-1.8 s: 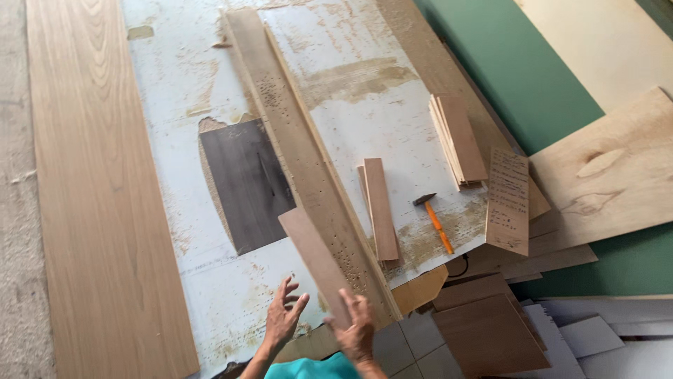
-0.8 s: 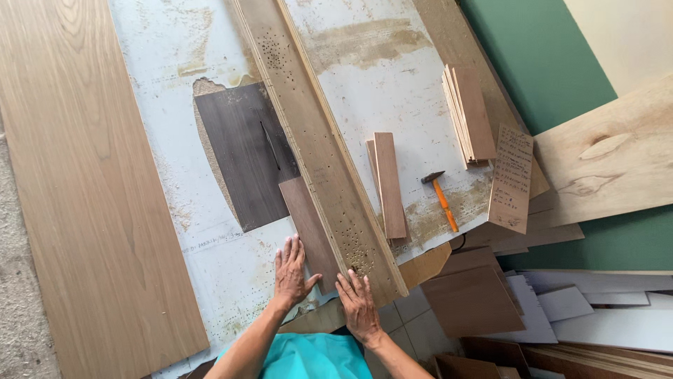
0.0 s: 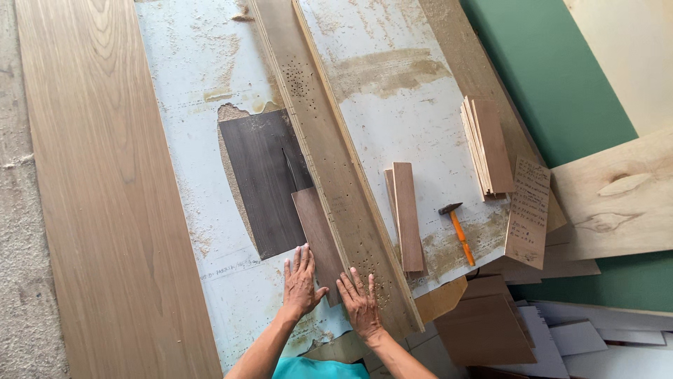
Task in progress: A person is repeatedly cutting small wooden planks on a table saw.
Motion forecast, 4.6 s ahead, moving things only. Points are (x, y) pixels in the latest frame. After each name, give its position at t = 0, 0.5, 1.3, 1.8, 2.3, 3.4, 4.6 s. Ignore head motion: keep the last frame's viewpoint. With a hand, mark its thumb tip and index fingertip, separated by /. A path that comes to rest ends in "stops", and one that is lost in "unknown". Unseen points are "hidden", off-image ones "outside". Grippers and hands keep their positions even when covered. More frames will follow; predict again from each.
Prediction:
small wooden plank: (320, 245) (315, 232) (308, 209) (304, 196) (299, 186) (294, 157) (283, 128)
left hand: (329, 293)/(312, 254) (324, 280)/(309, 241) (320, 281)/(308, 246) (315, 261)/(305, 235) (311, 252)/(298, 226) (258, 258)/(238, 232) (257, 258)/(235, 232)
right hand: (346, 301)/(337, 283) (343, 285)/(332, 269) (337, 270)/(326, 249) (331, 253)/(321, 236) (329, 242)/(318, 225) (320, 211)/(308, 195) (308, 179)/(298, 167)

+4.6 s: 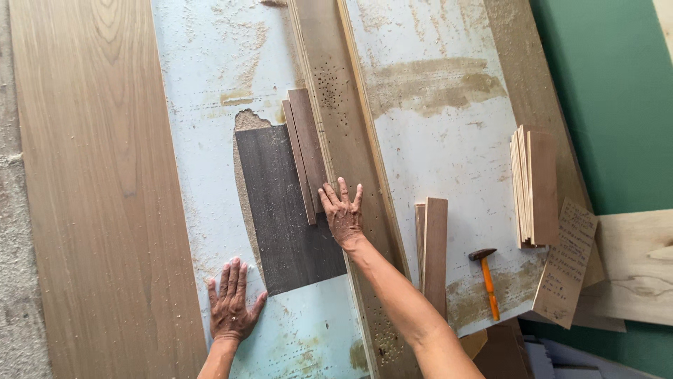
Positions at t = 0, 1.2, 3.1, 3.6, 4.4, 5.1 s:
small wooden plank: (309, 151) (221, 129) (484, 235) stops
small wooden plank: (435, 258) (435, 258) (395, 299) (345, 326) (338, 293) (331, 257)
thin wooden offcut strip: (299, 162) (184, 216) hidden hidden (13, 358) (13, 358)
left hand: (265, 298)/(244, 269) (255, 293)/(221, 272) (187, 369)/(172, 362) (346, 377)/(339, 341) (344, 342)/(335, 303) (338, 325)/(332, 292)
right hand: (330, 209)/(320, 193) (217, 204)/(215, 174) (383, 368)/(402, 349) outside/(353, 377) (364, 359)/(352, 338) (345, 319)/(344, 295)

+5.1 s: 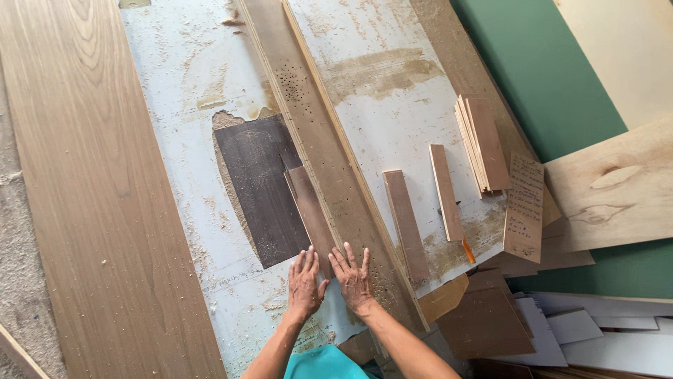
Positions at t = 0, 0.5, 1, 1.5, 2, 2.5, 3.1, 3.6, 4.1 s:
small wooden plank: (312, 223) (304, 201) (293, 179) (284, 154) (278, 133) (264, 97) (192, 105) (173, 167) (182, 187)
thin wooden offcut strip: hidden hidden hidden (257, 145) (258, 126) (258, 126) (199, 158) (173, 262) (275, 308)
left hand: (329, 285)/(318, 255) (325, 283)/(315, 254) (278, 281)/(262, 253) (277, 279)/(259, 252) (277, 279)/(259, 251) (279, 275)/(259, 247) (275, 271)/(243, 249) (208, 270)/(187, 262) (218, 236)/(206, 230)
right hand: (334, 279)/(329, 256) (333, 251)/(321, 236) (322, 233)/(312, 214) (313, 208)/(304, 191) (309, 183)/(298, 173) (293, 158)/(282, 137) (212, 168)/(213, 154) (244, 275)/(246, 275) (306, 285)/(308, 277)

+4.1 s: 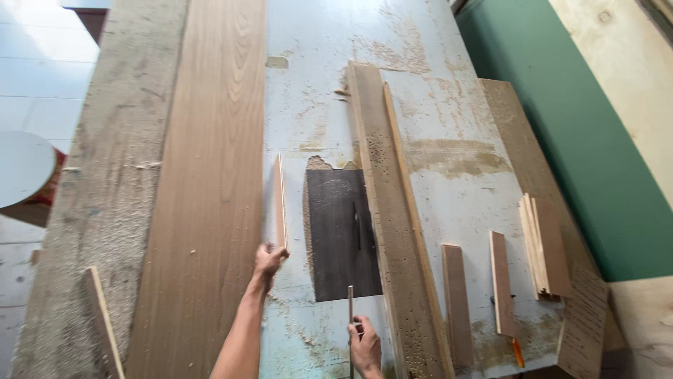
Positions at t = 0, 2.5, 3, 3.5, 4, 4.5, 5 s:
small wooden plank: (278, 205) (491, 273) (472, 252) stops
small wooden plank: (456, 304) (456, 304) (456, 304) (454, 299) (368, 332) (368, 343) (371, 335)
right hand: (350, 329)/(352, 322) (485, 324)/(504, 308) (481, 298)/(509, 294) (458, 348)/(462, 334) outside/(386, 364) outside outside

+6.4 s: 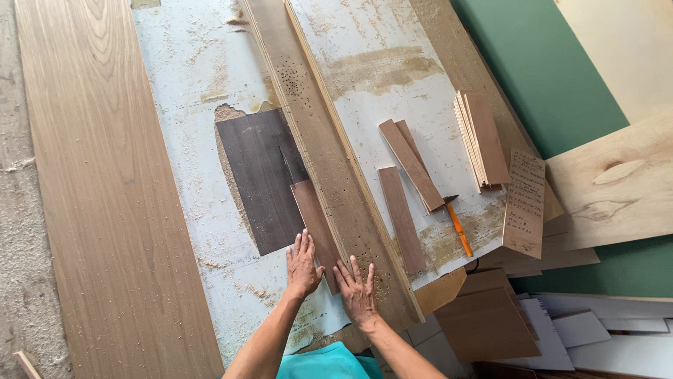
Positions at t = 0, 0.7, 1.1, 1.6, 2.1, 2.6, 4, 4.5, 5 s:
small wooden plank: (317, 236) (307, 207) (306, 203) (300, 185) (292, 164) (287, 148) (276, 116) (263, 83) (228, 98)
thin wooden offcut strip: hidden hidden hidden hidden hidden (275, 148) (277, 147) (277, 147) (197, 139)
left hand: (325, 272)/(311, 237) (328, 281)/(315, 250) (325, 274)/(313, 246) (298, 266)/(281, 238) (269, 278)/(252, 253) stops
right hand: (347, 290)/(334, 270) (336, 265)/(324, 244) (339, 259)/(325, 242) (334, 240)/(320, 223) (321, 212)/(309, 197) (317, 198)/(304, 182) (302, 160)/(292, 150) (284, 121)/(277, 118) (209, 158)/(221, 140)

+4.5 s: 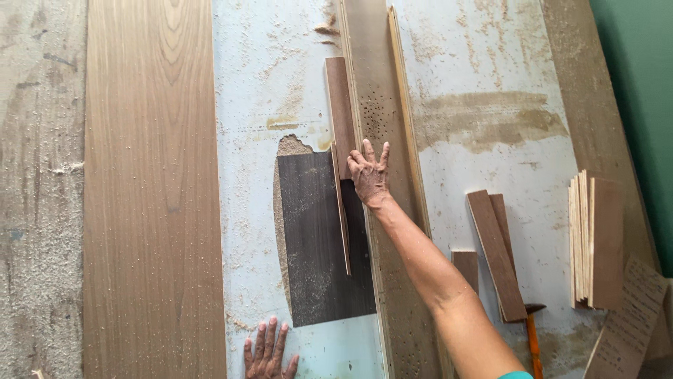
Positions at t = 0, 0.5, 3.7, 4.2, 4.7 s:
small wooden plank: (341, 118) (298, 131) (555, 258) stops
small wooden plank: (466, 279) (466, 279) (396, 324) (355, 338) (358, 345)
thin wooden offcut strip: (341, 211) (253, 180) hidden hidden hidden
right hand: (355, 169)/(347, 162) (261, 197)/(279, 178) outside outside outside

